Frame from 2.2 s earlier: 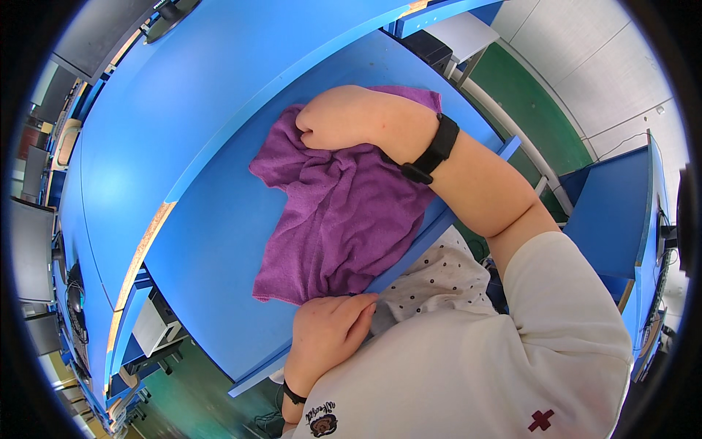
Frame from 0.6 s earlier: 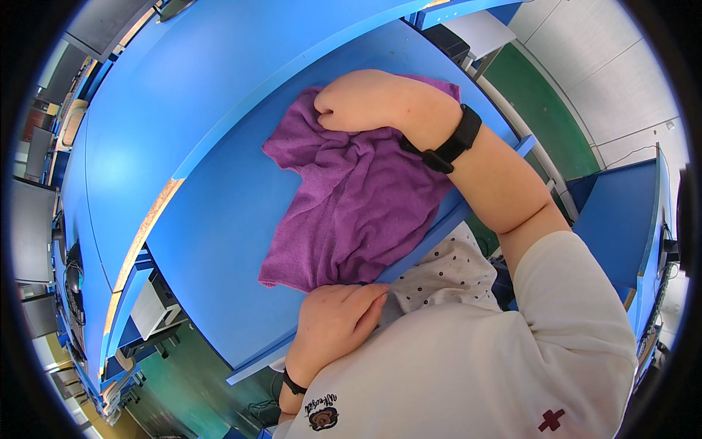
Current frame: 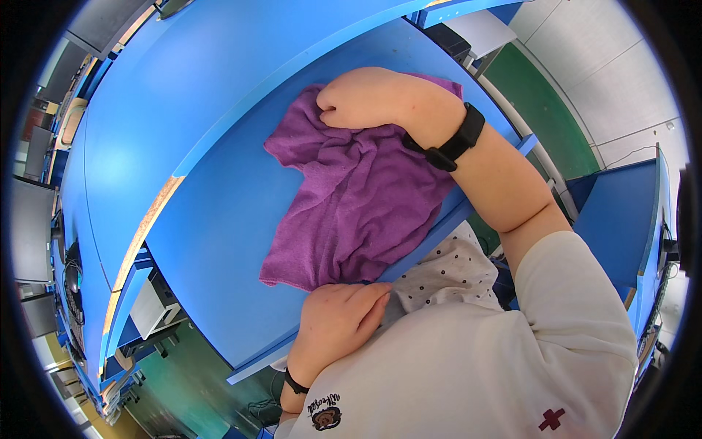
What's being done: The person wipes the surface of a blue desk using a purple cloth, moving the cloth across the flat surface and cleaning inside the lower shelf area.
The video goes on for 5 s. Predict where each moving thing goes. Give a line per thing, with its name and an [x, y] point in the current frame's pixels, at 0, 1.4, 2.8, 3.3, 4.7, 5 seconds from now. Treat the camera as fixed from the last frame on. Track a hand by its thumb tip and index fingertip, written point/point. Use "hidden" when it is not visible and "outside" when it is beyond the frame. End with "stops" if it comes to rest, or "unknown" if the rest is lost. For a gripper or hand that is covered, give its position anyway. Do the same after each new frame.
purple cloth: [358, 190] [360, 191] [349, 177] [349, 170] [391, 175] [390, 181]
right hand: [328, 115]/[344, 112] [329, 116]/[346, 114] [332, 130]/[323, 111] [338, 143]/[309, 109] [412, 107]/[383, 79] [428, 121]/[395, 91]

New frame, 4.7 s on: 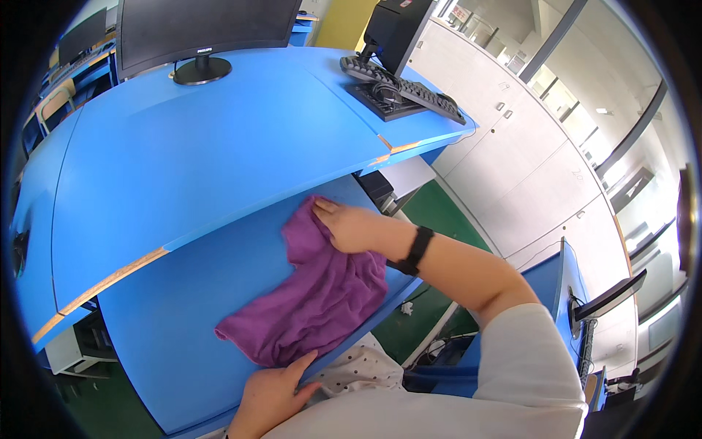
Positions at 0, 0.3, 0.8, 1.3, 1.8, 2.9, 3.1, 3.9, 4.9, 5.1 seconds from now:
right hand: [339, 242]/[320, 216] [349, 254]/[328, 227] [344, 248]/[325, 217] [343, 249]/[330, 221] [347, 247]/[331, 225] [351, 252]/[329, 227] [342, 241]/[320, 214] [351, 255]/[329, 223] [337, 247]/[317, 216] [346, 251]/[327, 223]

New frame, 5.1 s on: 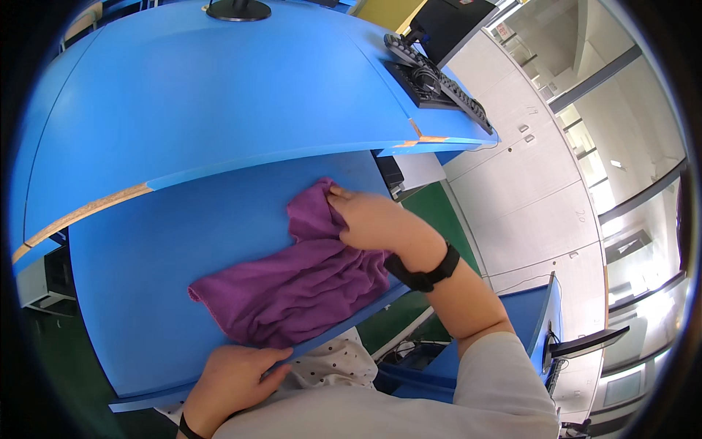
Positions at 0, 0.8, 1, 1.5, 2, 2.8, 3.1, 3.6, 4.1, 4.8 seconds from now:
right hand: [346, 231]/[331, 196] [338, 223]/[327, 196] [339, 215]/[325, 186] [331, 223]/[321, 192] [342, 223]/[325, 190] [325, 210]/[313, 176] [330, 217]/[318, 186] [323, 210]/[316, 181] [320, 209]/[312, 180] [321, 207]/[311, 177]

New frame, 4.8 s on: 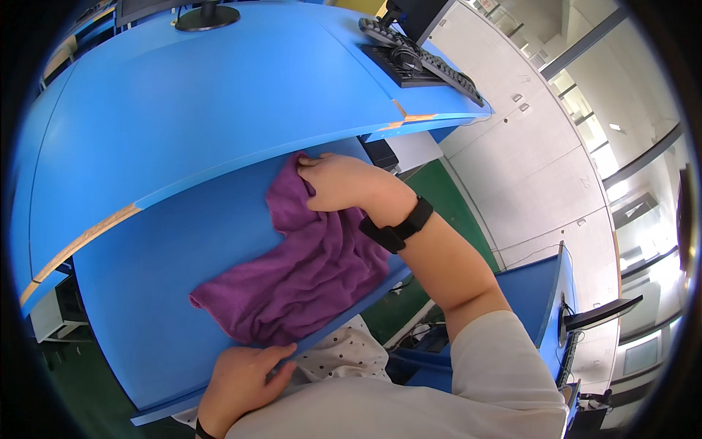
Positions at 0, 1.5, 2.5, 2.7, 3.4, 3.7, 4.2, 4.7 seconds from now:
right hand: [315, 200]/[303, 171] [313, 204]/[294, 163] [298, 191]/[289, 167] [302, 191]/[298, 174] [295, 199]/[297, 173] [286, 203]/[289, 168] [293, 202]/[290, 165] [294, 193]/[282, 149]

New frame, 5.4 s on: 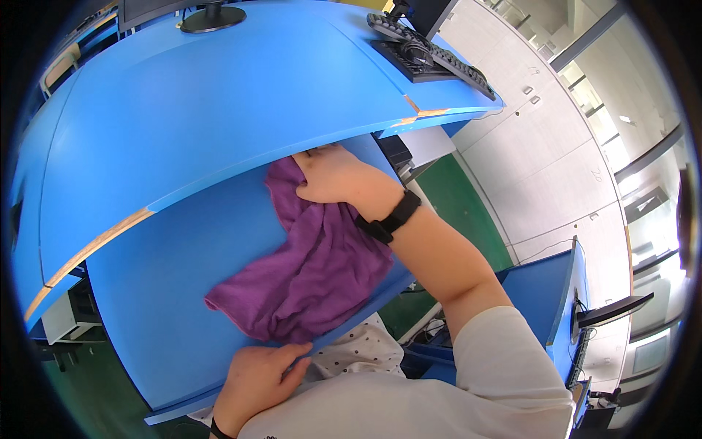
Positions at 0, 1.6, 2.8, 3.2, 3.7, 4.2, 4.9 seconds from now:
right hand: [301, 189]/[293, 143] [306, 196]/[296, 164] [310, 217]/[296, 182] stops

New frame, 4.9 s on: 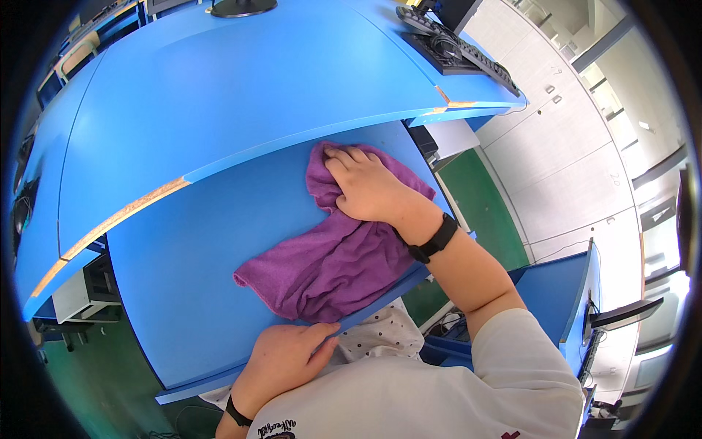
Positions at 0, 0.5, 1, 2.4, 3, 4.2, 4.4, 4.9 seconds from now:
right hand: [340, 196]/[329, 162] [342, 192]/[330, 161] [344, 192]/[331, 160] [339, 191]/[329, 159] [341, 190]/[330, 160] [356, 195]/[334, 166] [358, 230]/[331, 207] [344, 228]/[319, 205]

